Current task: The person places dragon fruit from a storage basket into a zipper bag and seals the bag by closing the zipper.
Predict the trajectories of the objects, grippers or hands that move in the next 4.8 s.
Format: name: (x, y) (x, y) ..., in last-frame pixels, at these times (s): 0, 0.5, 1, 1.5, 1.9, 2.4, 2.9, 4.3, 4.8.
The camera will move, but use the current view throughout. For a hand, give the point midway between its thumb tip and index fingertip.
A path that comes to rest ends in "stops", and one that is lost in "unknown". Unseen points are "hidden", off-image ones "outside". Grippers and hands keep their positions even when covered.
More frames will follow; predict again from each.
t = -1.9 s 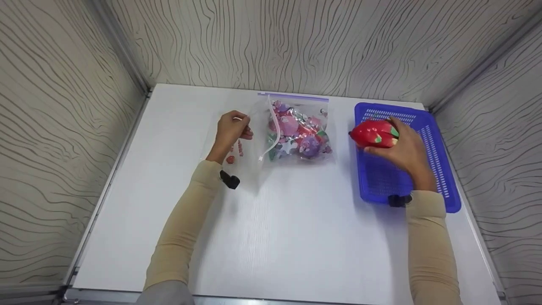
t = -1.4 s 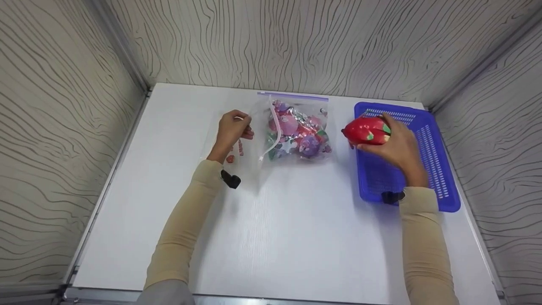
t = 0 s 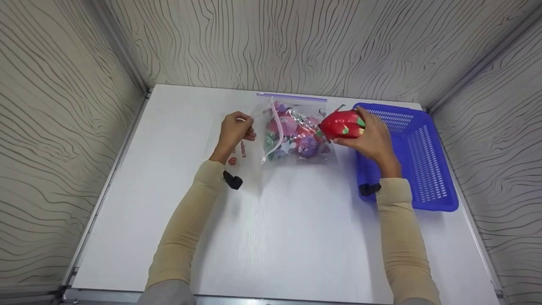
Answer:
red dragon fruit: (342, 125) (334, 123) (324, 122) (314, 124) (306, 124) (299, 124) (290, 125) (276, 133) (272, 136)
right hand: (353, 130) (343, 130) (334, 128) (323, 129) (316, 129) (308, 128) (299, 129) (284, 137) (281, 141)

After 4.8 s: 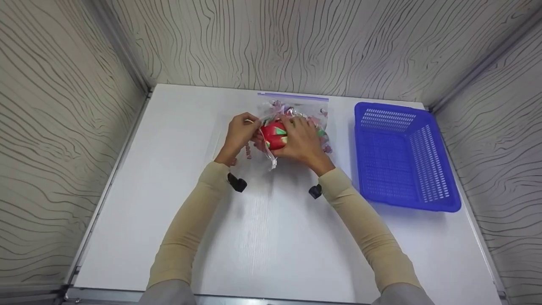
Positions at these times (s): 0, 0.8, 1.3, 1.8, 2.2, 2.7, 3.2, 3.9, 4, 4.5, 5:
red dragon fruit: (273, 136) (269, 141) (267, 143) (266, 146) (263, 148) (261, 149) (258, 149) stops
clear bag with pink zipper: (253, 150) (252, 151) (252, 152) (252, 153) (249, 154) (248, 155) stops
right hand: (282, 141) (280, 145) (281, 147) (287, 147) (288, 148) (293, 149) (289, 151) (288, 153) (287, 153) (288, 154) (292, 158)

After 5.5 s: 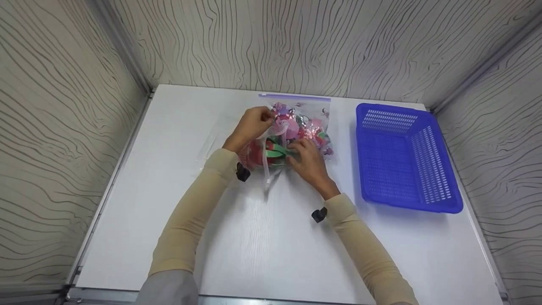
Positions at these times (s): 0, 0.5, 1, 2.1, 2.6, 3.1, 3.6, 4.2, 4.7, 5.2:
red dragon fruit: (258, 153) (264, 156) (264, 156) (264, 157) (262, 159) (257, 162) (257, 164) (258, 165) stops
clear bag with pink zipper: (247, 156) (252, 158) (227, 147) (256, 159) (254, 162) (254, 164) (254, 167) (258, 166) (261, 164) (265, 160)
left hand: (279, 127) (288, 133) (295, 134) (288, 135) (282, 133) (274, 127) (267, 125) (261, 122) (258, 120) (252, 118)
right hand: (294, 161) (284, 183) (277, 192) (280, 192) (286, 185) (294, 177) (298, 173) (303, 167) (307, 161) (312, 156)

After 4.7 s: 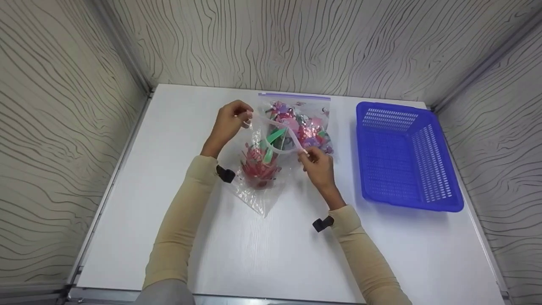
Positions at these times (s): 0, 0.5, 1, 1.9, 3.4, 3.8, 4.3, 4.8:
red dragon fruit: (260, 165) (261, 165) (262, 165) (272, 161) (275, 162) stops
clear bag with pink zipper: (261, 164) (265, 159) (267, 153) (273, 148) (275, 151) stops
left hand: (258, 120) (251, 117) (245, 114) (236, 117) (237, 125) (237, 114) (274, 97) (317, 102)
right hand: (307, 160) (312, 155) (318, 148) (331, 139) stops

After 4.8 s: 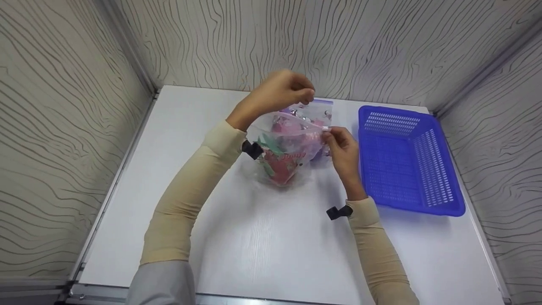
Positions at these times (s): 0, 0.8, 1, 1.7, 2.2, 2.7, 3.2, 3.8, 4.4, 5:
left hand: (320, 104) (340, 123) (337, 129) (333, 135) (328, 133) (318, 130) (308, 130) (298, 128) (289, 127) (280, 125)
right hand: (332, 140) (333, 140) (333, 140) (332, 139) (334, 139) (336, 138) (338, 139) (340, 139) stops

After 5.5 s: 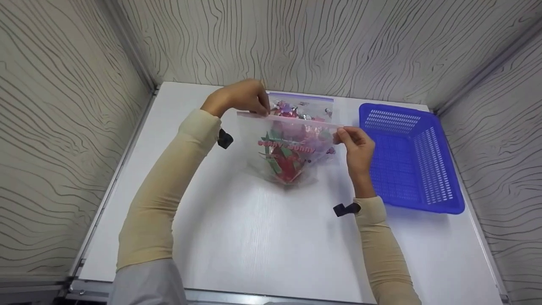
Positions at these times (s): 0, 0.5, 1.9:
left hand: (274, 121) (268, 119) (256, 118)

